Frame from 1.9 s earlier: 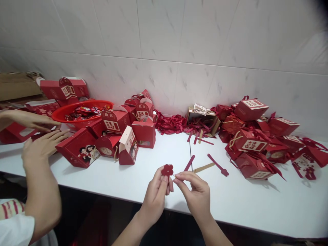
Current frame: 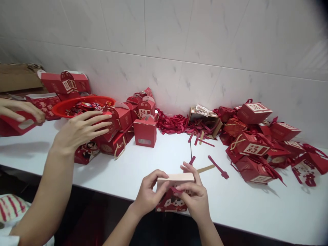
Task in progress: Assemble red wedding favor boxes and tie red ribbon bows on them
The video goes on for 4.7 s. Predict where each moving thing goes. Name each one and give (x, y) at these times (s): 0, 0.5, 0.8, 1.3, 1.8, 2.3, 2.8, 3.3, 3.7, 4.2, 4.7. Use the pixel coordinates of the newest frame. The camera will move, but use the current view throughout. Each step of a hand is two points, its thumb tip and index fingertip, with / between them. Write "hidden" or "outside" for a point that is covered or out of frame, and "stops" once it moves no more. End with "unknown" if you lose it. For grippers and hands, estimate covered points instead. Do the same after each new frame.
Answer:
red strap with flower-shaped end: (173, 192) (171, 194) (171, 195) (175, 192) (159, 190) (157, 193) (158, 201) (162, 204) (165, 214) (163, 216) (163, 205)
left hand: (165, 182)/(167, 180) (168, 182)/(169, 183) (168, 183)/(169, 184) (175, 194)/(167, 181) (155, 189)/(152, 196) (155, 183)/(162, 182) (168, 197)/(174, 195) (168, 207)/(176, 202) (168, 209)/(175, 208) (167, 213)/(174, 209) (162, 201)/(164, 191)
right hand: (176, 188)/(176, 191) (177, 189)/(175, 191) (177, 189)/(175, 191) (177, 186)/(183, 187) (184, 187)/(191, 188) (175, 204)/(181, 206) (177, 203)/(183, 204) (178, 201)/(187, 203) (177, 204)/(187, 210) (173, 208)/(185, 213) (174, 203)/(170, 199)

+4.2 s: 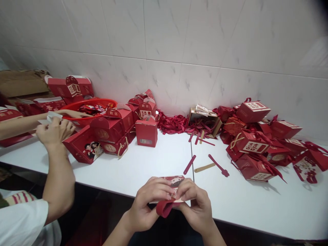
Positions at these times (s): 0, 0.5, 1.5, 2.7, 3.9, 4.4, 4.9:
red strap with flower-shaped end: (163, 208) (164, 199) (306, 89) hidden hidden hidden hidden
red favor box with cream illustrated flap: (172, 190) (169, 192) (288, 86) (284, 127) stops
red favor box with window: (147, 133) (147, 133) (147, 133) hidden (169, 169) stops
white illustrated wedding card: hidden hidden hidden hidden hidden (199, 107) (185, 139)
left hand: (167, 205)/(173, 201) (162, 196)/(165, 186) (166, 179)/(161, 161) unknown
right hand: (173, 201)/(184, 204) (174, 197)/(170, 193) (267, 125)/(291, 117) (193, 178)/(191, 171) (195, 123)/(194, 124) (200, 105)/(203, 104) (192, 134)/(187, 135)

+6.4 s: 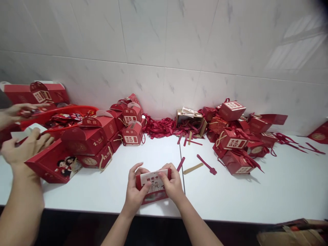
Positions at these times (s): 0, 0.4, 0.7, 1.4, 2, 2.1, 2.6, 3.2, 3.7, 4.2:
gold strap: (193, 168) (193, 168) (193, 173) (190, 199) (160, 181) (160, 181) (158, 177) (158, 187) (157, 189) hidden
left hand: (149, 177)/(145, 167) (151, 176)/(150, 179) stops
right hand: (159, 172)/(161, 174) (188, 174)/(187, 164) (183, 192)/(180, 181) (185, 213)/(182, 207) (156, 180)/(153, 180) (156, 179)/(153, 179) (156, 178)/(157, 175) (157, 178)/(154, 180) stops

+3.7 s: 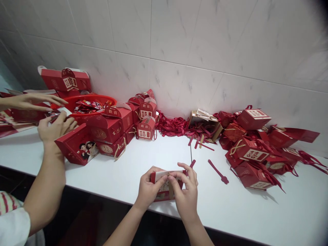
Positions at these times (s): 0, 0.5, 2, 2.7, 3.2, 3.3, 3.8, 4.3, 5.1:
red favor box with window: (167, 187) (167, 187) (169, 178) (169, 180) (167, 182) (167, 181) (169, 180) (170, 182) (173, 184)
white illustrated wedding card: (167, 181) (167, 181) (175, 178) (176, 179) (171, 181) (171, 179) (169, 175) (171, 180) (175, 182)
gold strap: (172, 187) hidden hidden (190, 191) (181, 187) (181, 191) (176, 184) (178, 183) (179, 187)
left hand: (167, 175)/(165, 176) (167, 176)/(165, 176) (172, 211)/(172, 221) (160, 172)/(163, 158) (158, 173)/(167, 167) (159, 174)/(167, 167) (164, 171)/(163, 162) (174, 176)/(163, 175) (173, 178)/(165, 180)
right hand: (172, 175)/(170, 176) (172, 175)/(169, 176) (183, 224)/(173, 232) (186, 166)/(184, 170) (178, 172)/(177, 174) (178, 172)/(176, 174) (176, 170)/(173, 171) (174, 170)/(182, 164) (181, 190)/(185, 191)

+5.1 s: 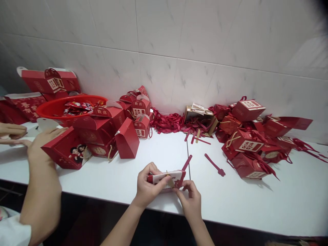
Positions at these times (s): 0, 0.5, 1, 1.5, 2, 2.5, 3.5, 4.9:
white illustrated wedding card: (168, 180) (168, 179) (167, 181) (168, 184) (166, 187) (166, 187) (164, 187) (165, 185)
gold strap: (173, 185) (175, 185) (178, 183) (189, 169) (180, 185) (178, 190) (179, 185) (177, 186)
left hand: (166, 176)/(158, 179) (167, 179)/(157, 182) (167, 179)/(158, 180) (166, 187)/(158, 186) (167, 191)/(158, 190) (167, 193)/(158, 191) (168, 194)/(158, 191) (168, 183)/(165, 184)
right hand: (176, 187)/(181, 188) (181, 187)/(181, 181) (190, 192)/(188, 193) (195, 168)/(197, 162) (167, 185)/(167, 182) (166, 187)/(167, 185) (170, 185)/(165, 185) (172, 185)/(170, 181)

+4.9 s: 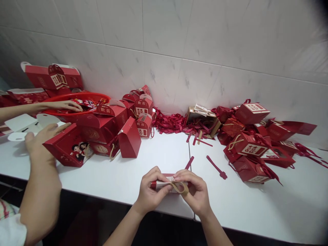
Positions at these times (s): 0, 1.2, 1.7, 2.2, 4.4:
red favor box with window: (168, 183) (172, 184) (324, 88) (311, 167) (311, 167)
white illustrated wedding card: (168, 186) (172, 187) (321, 103) (302, 158) (302, 158)
left hand: (172, 185)/(169, 186) (173, 188)/(170, 181) (146, 165)/(132, 149) (138, 142)/(123, 134) unknown
right hand: (177, 187)/(175, 182) (186, 190)/(180, 180) (271, 137)/(319, 125) (196, 186)/(192, 177) (201, 132)/(200, 130)

